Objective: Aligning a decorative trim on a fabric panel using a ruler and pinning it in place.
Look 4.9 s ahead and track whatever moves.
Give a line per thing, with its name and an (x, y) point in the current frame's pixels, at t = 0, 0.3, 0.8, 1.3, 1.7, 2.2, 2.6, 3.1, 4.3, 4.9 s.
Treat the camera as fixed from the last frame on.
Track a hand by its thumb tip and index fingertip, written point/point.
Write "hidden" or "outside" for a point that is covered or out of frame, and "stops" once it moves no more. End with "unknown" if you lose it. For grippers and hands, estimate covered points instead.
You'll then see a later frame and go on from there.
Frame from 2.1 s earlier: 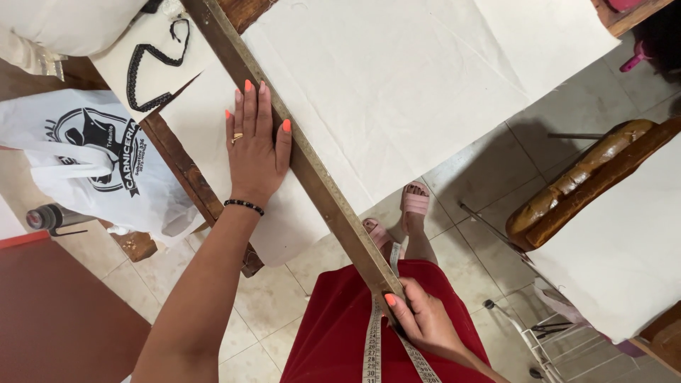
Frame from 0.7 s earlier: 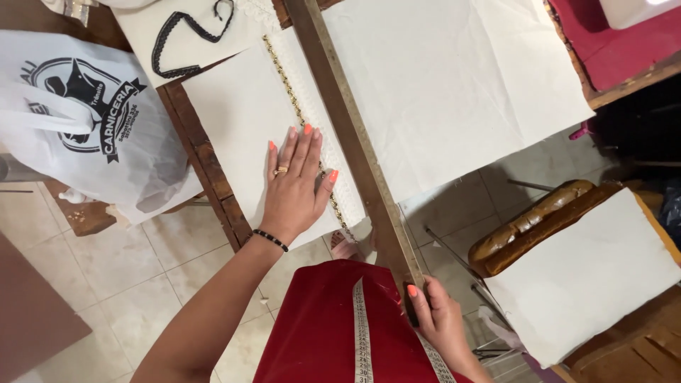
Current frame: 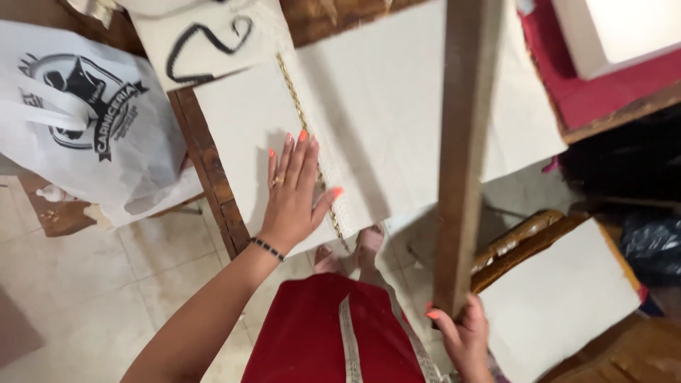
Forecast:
long brown wooden ruler: (465, 117) (374, 119) (595, 66) (382, 171) (371, 167) (366, 176) stops
left hand: (342, 192)/(319, 146) (391, 124)/(452, 156) (654, 49)/outside (330, 182)/(315, 141) (337, 192)/(324, 150) (352, 243)/(340, 192) (337, 234)/(343, 198) (330, 227)/(347, 216) (344, 233)/(351, 220) (353, 247)/(355, 221)
right hand: (433, 313)/(449, 297) (590, 318)/(583, 307) (478, 216)/(502, 200) (395, 255)/(417, 212) (390, 266)/(410, 224) (384, 273)/(405, 232) (387, 280)/(409, 239) stops

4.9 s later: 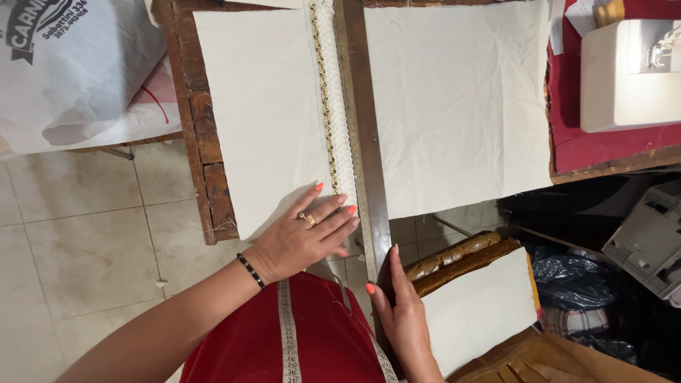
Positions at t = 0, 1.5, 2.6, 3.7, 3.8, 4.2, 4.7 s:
gold beaded decorative trim: (327, 117) (327, 117) (327, 117) (327, 117) (327, 117) (327, 132) (327, 133)
left hand: (345, 247)/(357, 221) (352, 247)/(358, 206) (354, 132)/(341, 85) (356, 243)/(355, 198) (352, 244)/(354, 204) (344, 229)/(345, 229) (349, 227)/(348, 231)

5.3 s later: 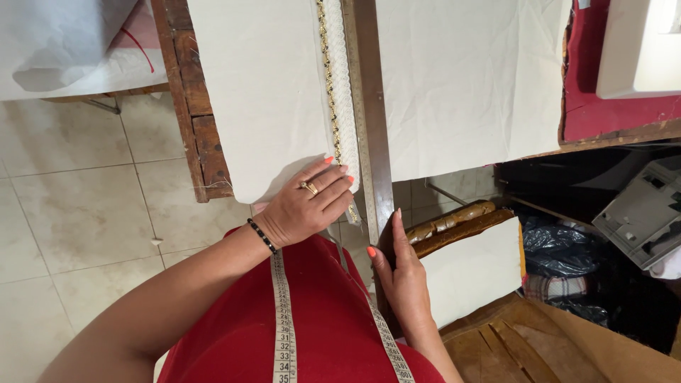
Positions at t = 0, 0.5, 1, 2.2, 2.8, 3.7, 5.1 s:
left hand: (350, 190)/(349, 194) (351, 191)/(350, 193) (346, 196)/(355, 191) (339, 121)/(332, 76) (339, 185)/(350, 181) (342, 196)/(347, 196) (343, 197)/(351, 197)

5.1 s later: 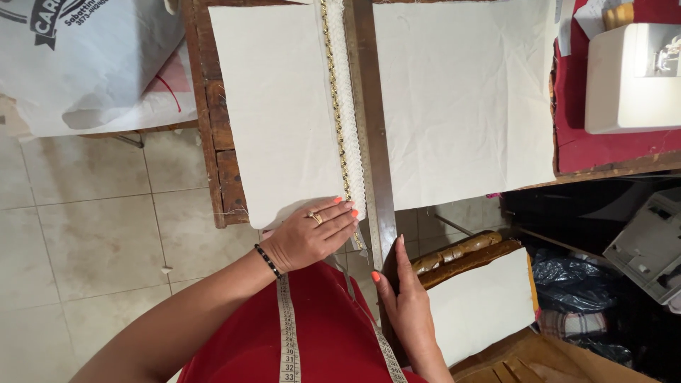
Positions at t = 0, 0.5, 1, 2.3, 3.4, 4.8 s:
long brown wooden ruler: (378, 170) (377, 170) (376, 171) (376, 171) (422, 175) outside
left hand: (349, 225)/(356, 225) (347, 232)/(359, 228) (358, 205)/(355, 162) (358, 207)/(354, 187) (355, 209)/(354, 188) (366, 209)/(366, 183)
right hand: (374, 276)/(402, 238) (374, 277)/(402, 238) (375, 277)/(401, 238) (374, 276)/(400, 238) (401, 266)/(435, 233) outside

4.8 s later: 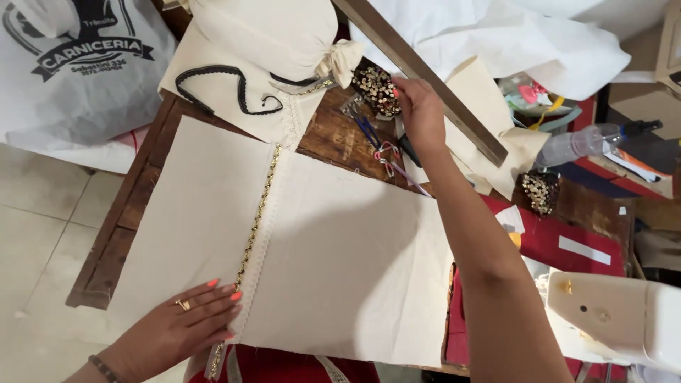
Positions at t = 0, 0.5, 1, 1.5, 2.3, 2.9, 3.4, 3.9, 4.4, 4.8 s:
purple-headed sewing pin: hidden (385, 77) (296, 189) (261, 223) (262, 233) hidden hidden (275, 239) (270, 231) (258, 233)
left hand: (231, 337)/(241, 311) (224, 335)/(235, 311) (228, 331)/(229, 311) (229, 329)/(229, 311) (230, 330)/(230, 310) (232, 331)/(231, 309) (254, 268)/(257, 225) (245, 270)/(256, 227) (247, 263)/(261, 223) (245, 246)/(261, 226)
right hand: (397, 91)/(391, 82) (391, 79)/(390, 75) (305, 184)/(303, 187) (263, 225)/(264, 227) (270, 231)/(265, 231) (263, 268)/(259, 265) (263, 268)/(260, 264) (281, 244)/(274, 241) (294, 230)/(272, 230) (280, 225)/(267, 233)

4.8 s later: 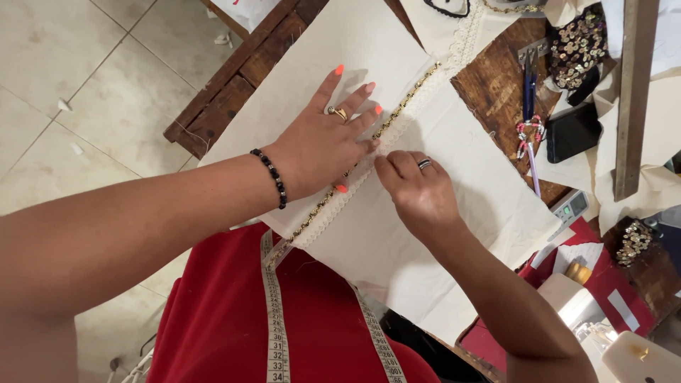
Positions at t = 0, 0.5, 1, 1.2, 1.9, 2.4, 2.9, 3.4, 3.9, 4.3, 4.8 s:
left hand: (351, 161)/(373, 147) (345, 188)/(375, 147) (347, 190)/(376, 147) (347, 188)/(376, 146) (346, 192)/(375, 148) (334, 190)/(373, 149) (299, 264)/(314, 238) (285, 255)/(281, 247) (277, 251)/(279, 248) stops
right hand: (405, 160)/(388, 161) (384, 165)/(379, 164) (381, 163)/(377, 164) (382, 164)/(380, 165) (375, 177)/(389, 152) (367, 164)/(394, 103) (372, 156)/(397, 106) (331, 223)/(341, 196) (312, 250)/(317, 232) stops

